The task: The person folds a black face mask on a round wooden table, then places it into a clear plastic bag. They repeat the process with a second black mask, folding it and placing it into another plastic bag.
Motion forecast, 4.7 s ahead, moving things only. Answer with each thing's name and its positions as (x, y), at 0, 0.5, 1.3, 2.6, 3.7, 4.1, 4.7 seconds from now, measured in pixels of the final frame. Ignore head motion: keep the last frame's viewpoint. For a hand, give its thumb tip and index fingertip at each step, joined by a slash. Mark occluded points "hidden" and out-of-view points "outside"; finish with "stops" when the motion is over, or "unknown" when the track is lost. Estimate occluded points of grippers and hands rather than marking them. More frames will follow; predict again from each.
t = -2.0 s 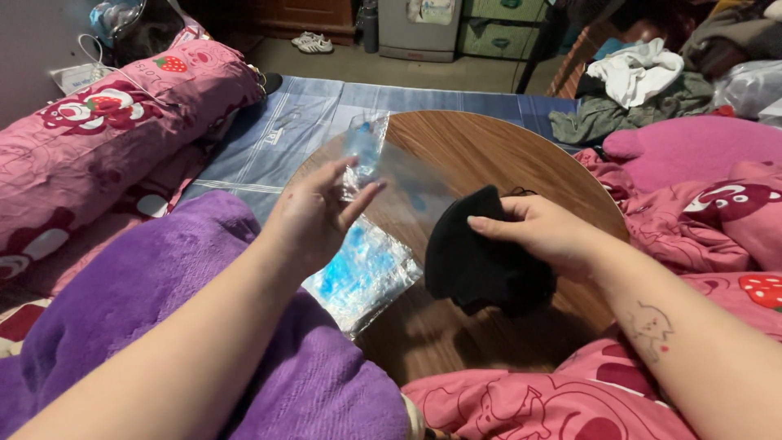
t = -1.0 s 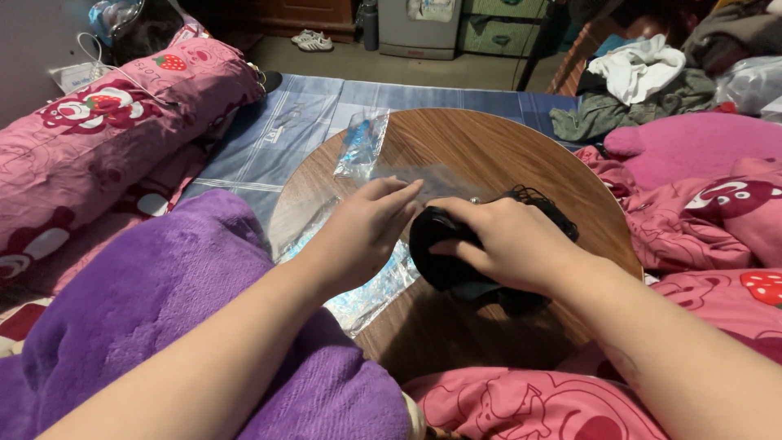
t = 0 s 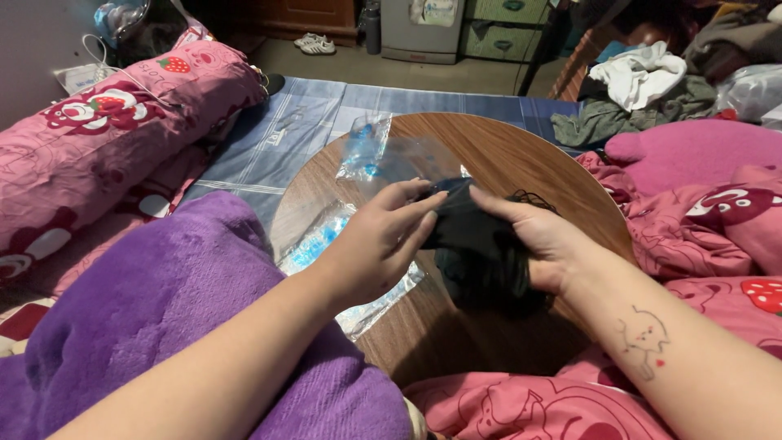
clear plastic bag: (422, 177) (431, 179) (431, 193) (470, 240) (433, 201) (480, 205) (448, 207)
black face mask bundle: (470, 222) (466, 209) (445, 214) (449, 245) (430, 214) (480, 220) (455, 217)
left hand: (433, 215)/(449, 190) (419, 202)/(436, 175) (454, 224)/(474, 205) (416, 200)/(417, 218) (405, 186)/(415, 190) (417, 189)/(435, 215) (426, 202)/(425, 204)
right hand: (462, 194)/(449, 212) (476, 201)/(465, 204) (449, 209)/(449, 203) (447, 247)/(455, 236) (458, 185)/(452, 196) (529, 163)/(501, 175) (521, 177)/(497, 218)

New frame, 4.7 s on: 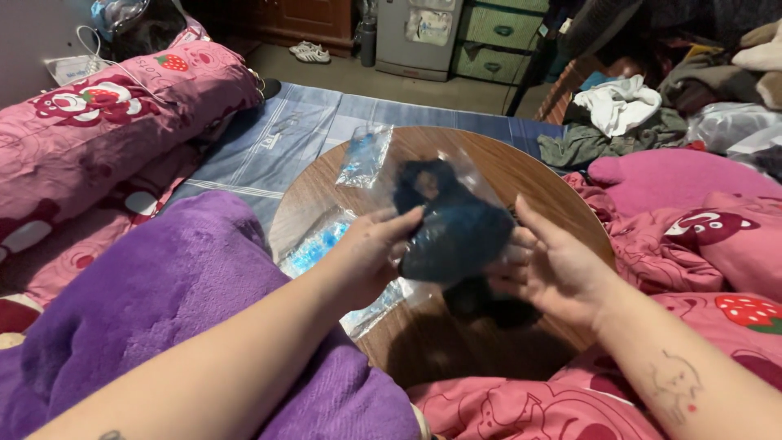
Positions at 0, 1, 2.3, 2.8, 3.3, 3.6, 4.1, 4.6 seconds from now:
left hand: (425, 213)/(422, 216) (428, 214)/(438, 240) (438, 260)/(424, 282) (443, 259)/(422, 278) (440, 267)/(421, 283) (428, 271)/(421, 293) (442, 282)/(423, 295) (440, 278)/(425, 297)
right hand: (517, 195)/(492, 232) (774, 292)/(731, 292) outside (774, 282)/(775, 280) unknown

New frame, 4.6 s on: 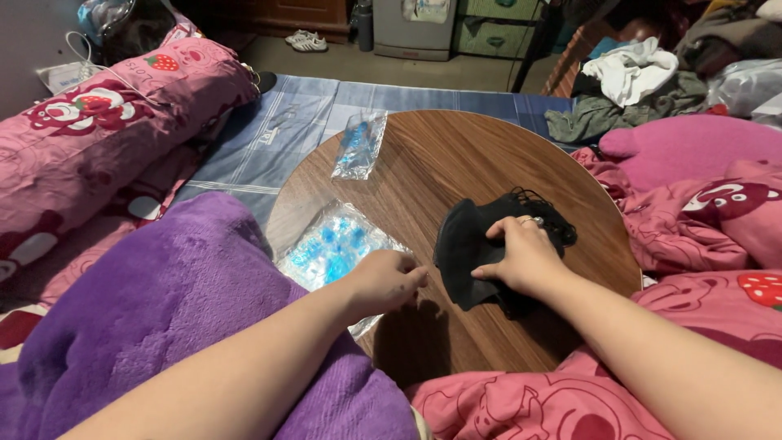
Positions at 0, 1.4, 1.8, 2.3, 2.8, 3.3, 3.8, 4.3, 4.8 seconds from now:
black face mask: (474, 249) (414, 228) (402, 225) (390, 229) (400, 222) (418, 231) (419, 233) (431, 258) (405, 224)
black face mask: hidden (481, 257) (473, 244) (471, 244) (441, 230) (429, 231) (429, 233) (438, 258) (409, 223)
left hand: (434, 269)/(420, 289) (401, 208)/(416, 234) (389, 205)/(405, 234) (380, 205)/(386, 219) (425, 215)/(440, 223) (383, 174)/(434, 207) (425, 209)/(437, 224) (455, 231)/(456, 257) (395, 197)/(406, 229)
right hand: (478, 275)/(493, 238) (479, 228)/(487, 223) (478, 262)/(491, 233) (480, 237)/(493, 227) (458, 214)/(464, 203) (447, 222)/(452, 212) (447, 211)/(462, 190) (440, 207)/(432, 176) (471, 238)/(469, 218)

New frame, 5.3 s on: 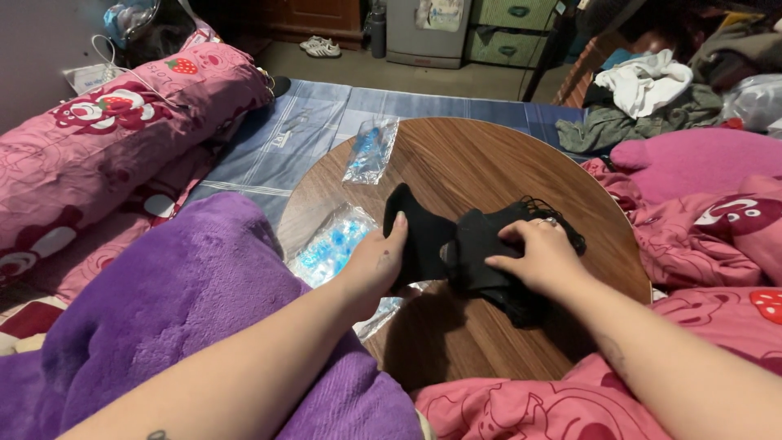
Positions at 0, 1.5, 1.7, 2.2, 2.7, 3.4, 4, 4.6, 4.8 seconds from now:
black face mask: (415, 236) (414, 231) (422, 234) (430, 237) (430, 237) (447, 273) (413, 225) stops
black face mask: (486, 251) (437, 234) (433, 234) (438, 237) (436, 237) (450, 273) (415, 225) stops
left hand: (409, 207)/(415, 241) (391, 183)/(429, 214) (379, 182)/(430, 209) (413, 185)/(437, 219) (433, 213)/(438, 233) (465, 244)/(460, 271) (404, 203)/(413, 231) (401, 207)/(406, 235) (400, 207)/(406, 235)
right hand: (491, 260)/(502, 236) (444, 225)/(453, 221) (448, 226)/(455, 219) (449, 227)/(455, 221) (456, 211)/(474, 192) (449, 237)/(437, 202) (482, 250)/(488, 234) (488, 267)/(497, 232) (488, 267)/(499, 233)

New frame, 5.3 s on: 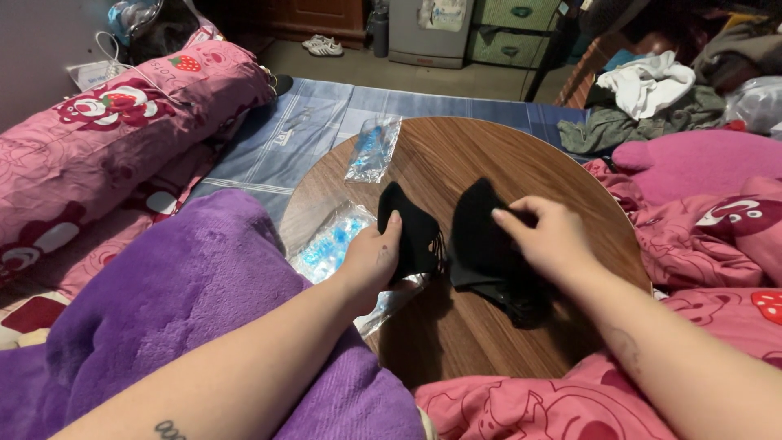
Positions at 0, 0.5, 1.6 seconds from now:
black face mask: (411, 233) (411, 230) (433, 240)
black face mask: (485, 235) (462, 218) (443, 237)
left hand: (400, 208)/(402, 234) (419, 203)/(428, 235) (455, 221)/(457, 242)
right hand: (497, 215)/(507, 208) (489, 195)/(493, 183) (463, 219)/(467, 210)

